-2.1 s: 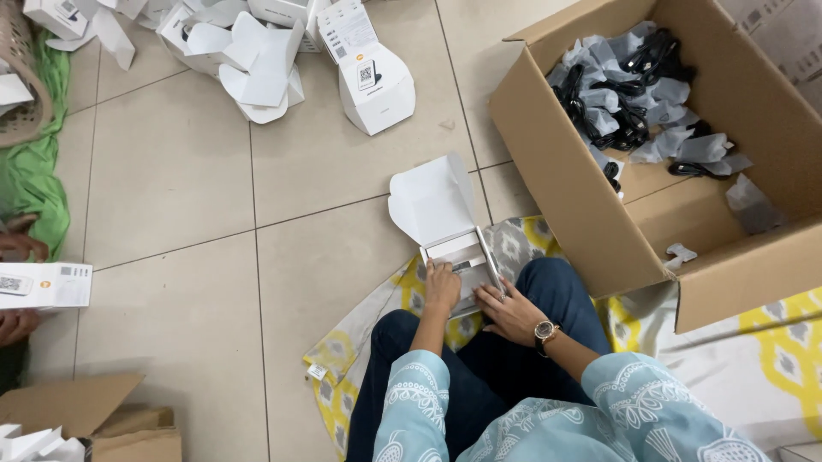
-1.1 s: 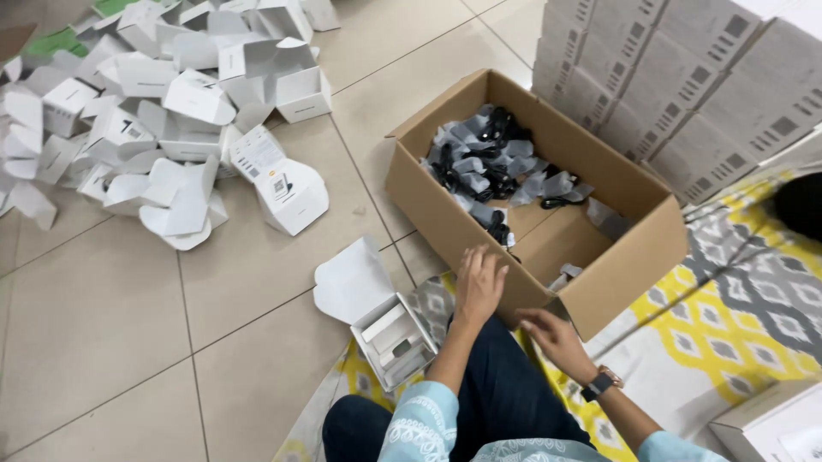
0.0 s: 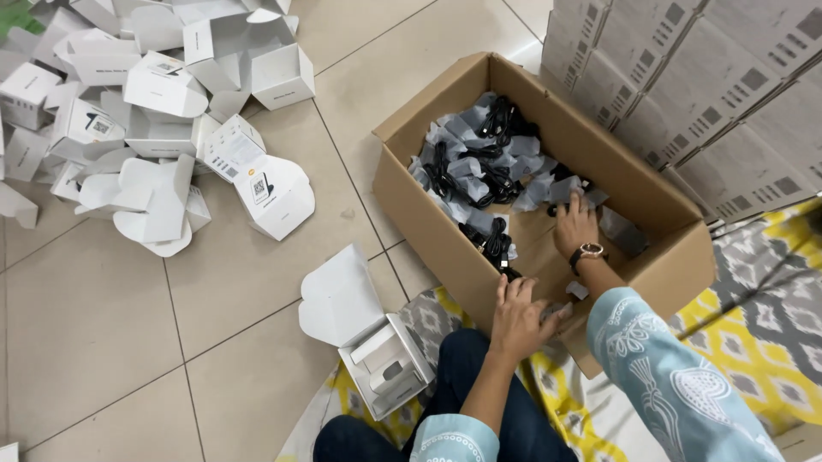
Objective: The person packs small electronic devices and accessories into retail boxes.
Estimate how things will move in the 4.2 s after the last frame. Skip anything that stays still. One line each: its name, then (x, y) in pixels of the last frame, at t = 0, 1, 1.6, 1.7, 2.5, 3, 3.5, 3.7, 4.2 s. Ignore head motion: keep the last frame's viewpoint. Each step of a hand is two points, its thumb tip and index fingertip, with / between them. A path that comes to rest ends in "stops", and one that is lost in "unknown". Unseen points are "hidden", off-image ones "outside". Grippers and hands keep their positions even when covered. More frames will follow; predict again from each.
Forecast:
coiled black cable: hidden hidden hidden hidden (409, 425) (377, 428) (435, 400) (420, 409) (386, 376)
adapter in translucent wrap: (565, 190) (558, 199) (536, 213) (546, 220) (432, 364) (383, 352) (454, 382) (463, 379) (474, 382)
left hand: (560, 314)/(547, 301) (557, 316)/(545, 310) (557, 321)/(545, 316) (560, 325)/(552, 315) (403, 422)/(409, 411) (393, 427)/(375, 419) (422, 408)/(423, 408) (427, 418)/(413, 416) (400, 403)/(386, 380)
right hand: (560, 222)/(562, 204) (558, 222)/(551, 207) (516, 227)/(528, 212) (526, 232)/(536, 219) (420, 379)/(428, 359) (368, 374)/(379, 346) (446, 394)/(448, 376) (457, 395)/(457, 376) (468, 399)/(467, 380)

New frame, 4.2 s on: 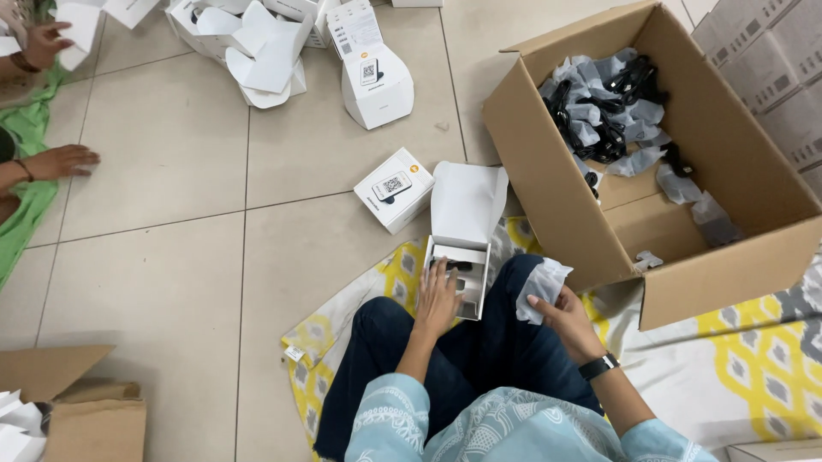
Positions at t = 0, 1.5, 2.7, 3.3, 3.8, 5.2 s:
coiled black cable: (453, 266) (431, 274) stops
adapter in translucent wrap: (542, 289) (485, 299) (450, 280) (443, 278) (443, 278) (448, 272)
left hand: (460, 293)/(456, 267) (480, 327)/(477, 285) (444, 292)/(436, 268) (448, 295)/(438, 282) (463, 296)/(448, 300) (452, 282)/(444, 274)
right hand: (533, 300)/(533, 288) (483, 322)/(480, 306) (474, 342)/(466, 300) (472, 335)/(468, 285) (477, 331)/(470, 288) (476, 317)/(468, 295)

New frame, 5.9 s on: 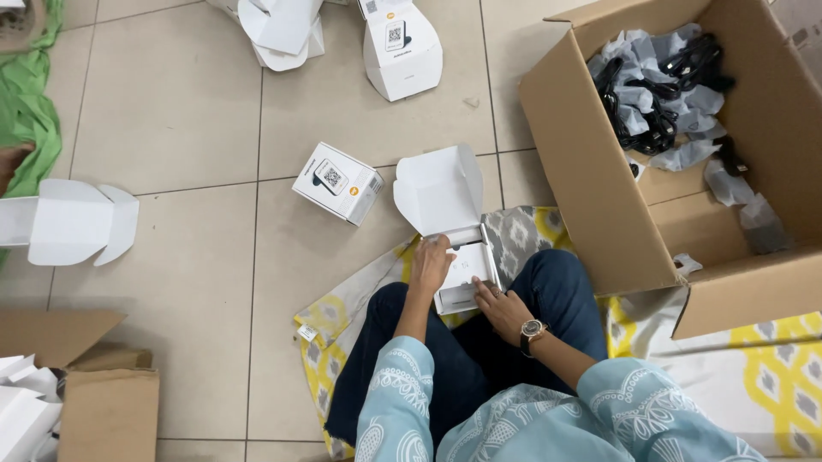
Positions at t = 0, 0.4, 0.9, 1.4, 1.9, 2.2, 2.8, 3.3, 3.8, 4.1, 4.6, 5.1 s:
white retail box with hinged lid: (462, 271) (458, 265) (459, 266) (459, 269) (462, 265) (463, 260) (466, 270) (472, 268) (464, 274) (467, 275) (470, 277) (461, 296)
left hand: (455, 256)/(447, 248) (451, 288)/(450, 245) (452, 290)/(450, 239) (455, 289)/(449, 238) (450, 266)/(446, 232) (458, 264)/(447, 228) (446, 237)/(421, 219) (472, 305)/(461, 291) (467, 306)/(454, 295) (460, 309)/(448, 302) (462, 309)/(452, 294) (429, 328)/(408, 313)
right hand: (492, 313)/(478, 292) (487, 321)/(471, 286) (486, 326)/(469, 295) (478, 331)/(474, 294) (479, 329)/(470, 290) (478, 323)/(470, 283) (479, 325)/(475, 282) (503, 295)/(511, 283) (500, 272)/(507, 253) (494, 284)/(489, 271) (491, 297)/(495, 287) (517, 312)/(509, 304)

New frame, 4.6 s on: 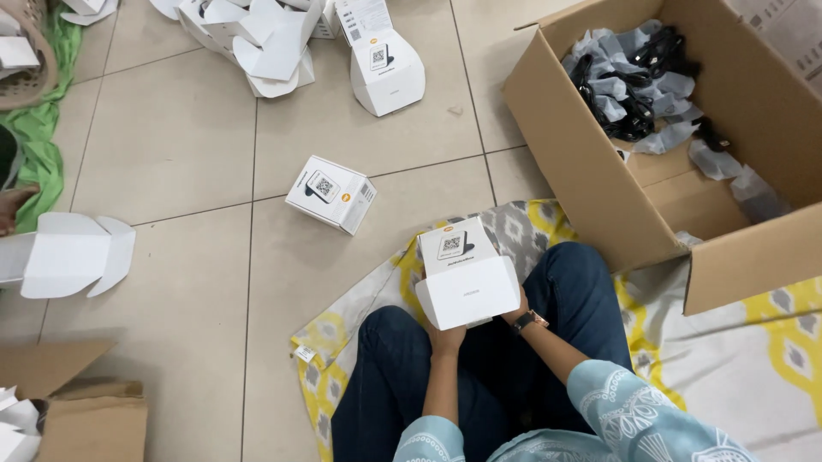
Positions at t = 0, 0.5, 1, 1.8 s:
left hand: (459, 299)/(448, 287) (425, 297)/(404, 288) (444, 282)/(432, 288) (467, 297)/(437, 280)
right hand: (487, 292)/(491, 283) (508, 278)/(501, 276) (474, 269)/(487, 264) (477, 278)/(491, 271)

